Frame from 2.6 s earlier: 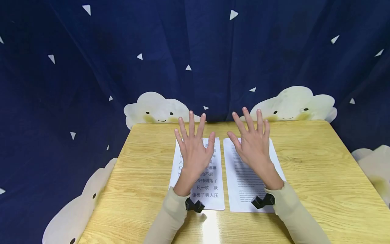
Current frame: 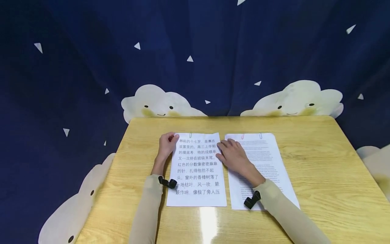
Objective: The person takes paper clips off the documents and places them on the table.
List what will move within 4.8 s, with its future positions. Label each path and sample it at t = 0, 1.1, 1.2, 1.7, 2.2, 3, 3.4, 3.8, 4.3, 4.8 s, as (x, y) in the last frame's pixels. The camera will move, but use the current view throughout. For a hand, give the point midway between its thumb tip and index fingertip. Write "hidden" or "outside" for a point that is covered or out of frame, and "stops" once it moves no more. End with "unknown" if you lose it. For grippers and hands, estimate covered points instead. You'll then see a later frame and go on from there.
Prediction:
document with large Chinese text: (197, 167) (197, 166) (197, 167) (208, 170) (220, 172) (225, 177) stops
yellow paper clip: (207, 136) (207, 131) (207, 130) (218, 129) (229, 130) (234, 133) stops
green paper clip: (190, 136) (189, 131) (191, 130) (200, 128) (210, 130) (215, 133) stops
left hand: (180, 136) (179, 132) (180, 132) (188, 129) (198, 131) (202, 133) stops
right hand: (219, 148) (226, 132) (227, 130) (231, 127) (233, 129) (237, 131) stops

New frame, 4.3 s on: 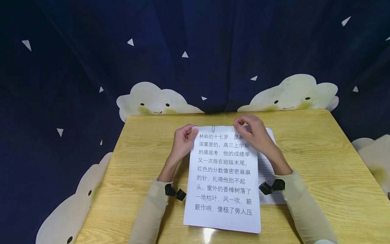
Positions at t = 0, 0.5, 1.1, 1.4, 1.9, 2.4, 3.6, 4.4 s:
yellow paper clip: (233, 129) (233, 128) (233, 128) (233, 127) (234, 127) (236, 127) (252, 124) (267, 119)
right hand: (236, 125) (236, 125) (236, 124) (236, 124) (236, 124) (237, 123) (255, 120) (270, 117)

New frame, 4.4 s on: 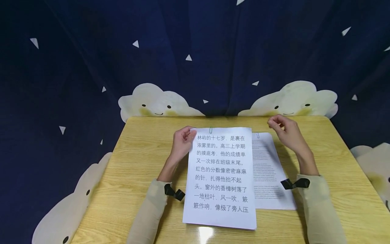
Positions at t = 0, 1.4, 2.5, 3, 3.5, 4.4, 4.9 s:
yellow paper clip: (268, 124) (276, 135) hidden hidden hidden hidden hidden
right hand: (270, 122) (278, 132) (283, 134) (283, 133) (284, 133) (284, 133) (283, 126)

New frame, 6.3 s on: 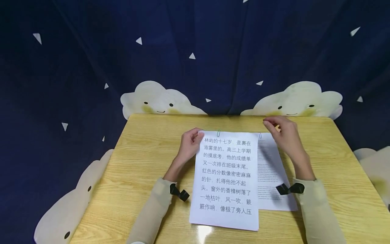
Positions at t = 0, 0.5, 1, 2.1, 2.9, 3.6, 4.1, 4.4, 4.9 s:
document with large Chinese text: (226, 177) (227, 177) (227, 177) (228, 178) (231, 180) (235, 185) stops
green paper clip: (218, 134) (218, 134) (219, 134) (220, 135) (223, 136) (228, 139) stops
left hand: (206, 134) (206, 134) (206, 134) (208, 134) (211, 136) (215, 139) stops
right hand: (265, 122) (258, 124) (253, 128) (248, 132) (242, 135) (233, 139) stops

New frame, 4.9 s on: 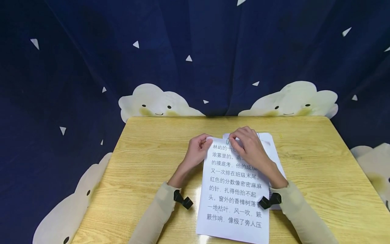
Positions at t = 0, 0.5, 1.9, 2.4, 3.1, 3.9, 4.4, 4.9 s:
document with large Chinese text: (235, 186) (235, 187) (234, 186) (234, 185) (233, 184) (231, 180) (228, 177) (226, 175)
green paper clip: (228, 141) (229, 141) (228, 140) (228, 139) (232, 137) (246, 129) (257, 126) (264, 124)
left hand: (215, 141) (215, 141) (215, 140) (215, 140) (213, 139) (209, 137) (204, 135) (203, 135)
right hand: (231, 140) (232, 139) (232, 138) (232, 137) (235, 135) (250, 128) (261, 124) (267, 124)

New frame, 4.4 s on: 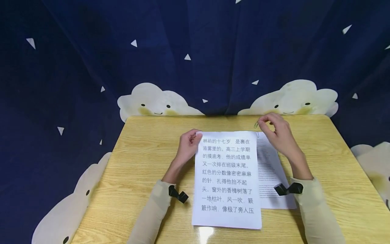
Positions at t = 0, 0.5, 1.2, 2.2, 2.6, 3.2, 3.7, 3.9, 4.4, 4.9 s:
document with large Chinese text: (227, 176) (225, 174) (220, 170) (212, 167) (209, 166) (204, 164) (201, 163) (199, 163) (197, 164) (192, 163)
green paper clip: (256, 125) (263, 124) (276, 126) (286, 133) stops
left hand: (204, 135) (203, 134) (197, 132) (190, 130) (188, 130) (183, 129) (180, 129) (179, 129) (176, 130) (174, 130)
right hand: (261, 123) (267, 123) (280, 125) (289, 131) (288, 131) (289, 131) stops

